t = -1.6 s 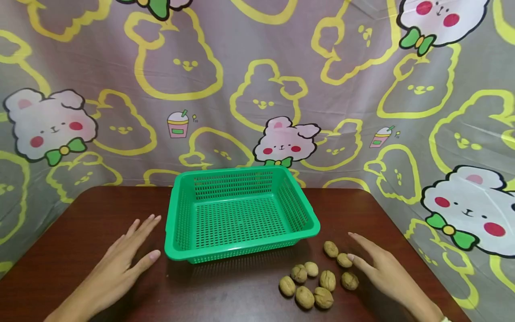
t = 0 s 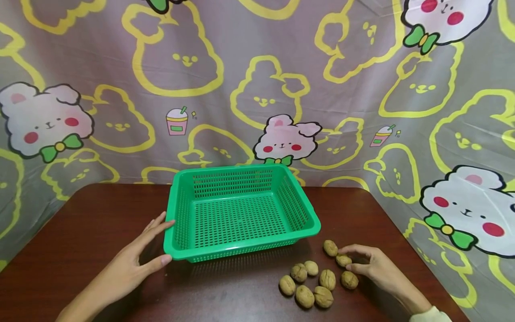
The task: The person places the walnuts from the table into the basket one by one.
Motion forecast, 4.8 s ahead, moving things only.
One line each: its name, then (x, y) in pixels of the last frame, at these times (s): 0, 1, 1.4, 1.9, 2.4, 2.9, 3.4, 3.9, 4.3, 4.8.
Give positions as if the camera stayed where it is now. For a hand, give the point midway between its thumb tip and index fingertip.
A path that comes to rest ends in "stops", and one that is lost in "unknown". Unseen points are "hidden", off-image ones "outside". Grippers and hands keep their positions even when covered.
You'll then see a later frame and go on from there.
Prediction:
brown walnut: (344, 260) (345, 259) (347, 253) (343, 241) (329, 225) (289, 203) (255, 190) (224, 184) (212, 205) (204, 232)
right hand: (340, 260) (342, 259) (344, 251) (342, 238) (328, 224) (290, 202) (254, 187) (224, 181) (210, 204) (202, 232)

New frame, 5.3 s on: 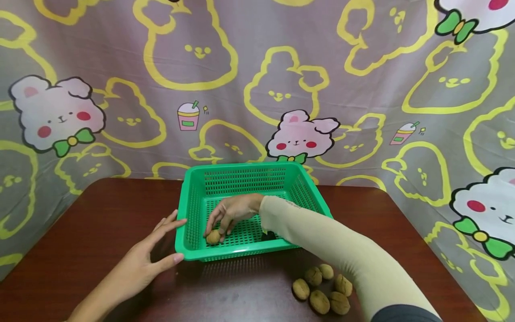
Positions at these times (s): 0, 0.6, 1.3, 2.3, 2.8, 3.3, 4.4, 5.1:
brown walnut: (368, 288) (368, 288) (368, 288) (368, 288) (368, 288) (367, 286) (365, 263) (327, 221)
right hand: (211, 235) (231, 211) (310, 211) (370, 274) (371, 281) (367, 285) (364, 259) (327, 218)

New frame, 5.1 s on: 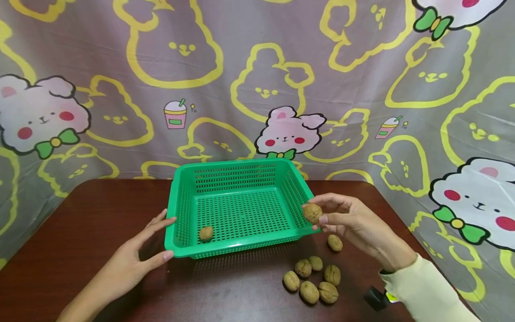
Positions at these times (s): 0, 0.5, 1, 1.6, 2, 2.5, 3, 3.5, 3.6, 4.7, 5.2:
brown walnut: (312, 213) (265, 187) (238, 173) (217, 179) (206, 192) (205, 209) (204, 213) stops
right hand: (314, 211) (265, 184) (238, 170) (216, 175) (205, 190) (202, 208) (200, 212) (200, 212) (201, 212) (275, 183) (321, 200)

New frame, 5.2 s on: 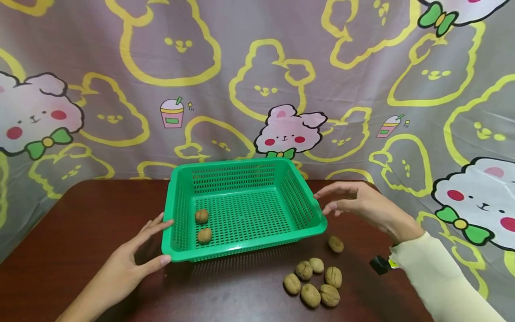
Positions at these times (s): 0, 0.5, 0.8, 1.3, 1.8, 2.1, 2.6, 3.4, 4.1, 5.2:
brown walnut: (336, 244) (336, 244) (336, 244) (336, 244) (335, 243) (334, 244) (335, 243) (342, 219) (324, 184) (227, 171)
right hand: (322, 202) (344, 230) (343, 240) (339, 242) (335, 241) (333, 242) (335, 241) (342, 217) (328, 181) (226, 167)

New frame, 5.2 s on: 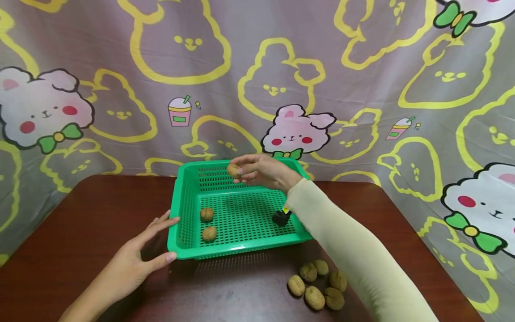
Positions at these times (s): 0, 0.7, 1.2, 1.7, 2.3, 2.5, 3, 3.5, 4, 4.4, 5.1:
brown walnut: (234, 171) (210, 189) (207, 196) stops
right hand: (233, 167) (207, 186) (203, 195) (205, 194) (245, 170) (272, 171) (323, 207) (347, 244) (345, 270) (340, 275) (339, 280)

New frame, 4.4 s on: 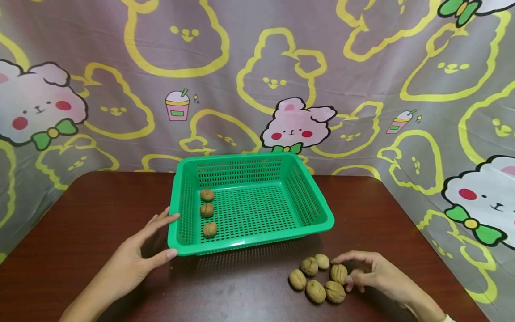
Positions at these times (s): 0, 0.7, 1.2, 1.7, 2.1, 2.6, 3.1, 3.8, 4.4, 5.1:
brown walnut: (339, 274) (339, 274) (345, 264) (357, 228) (344, 201) (297, 179) (264, 175) (236, 212) (234, 225) (235, 224)
right hand: (341, 270) (340, 275) (345, 263) (356, 227) (343, 199) (297, 177) (264, 175) (234, 211) (232, 223) (233, 218)

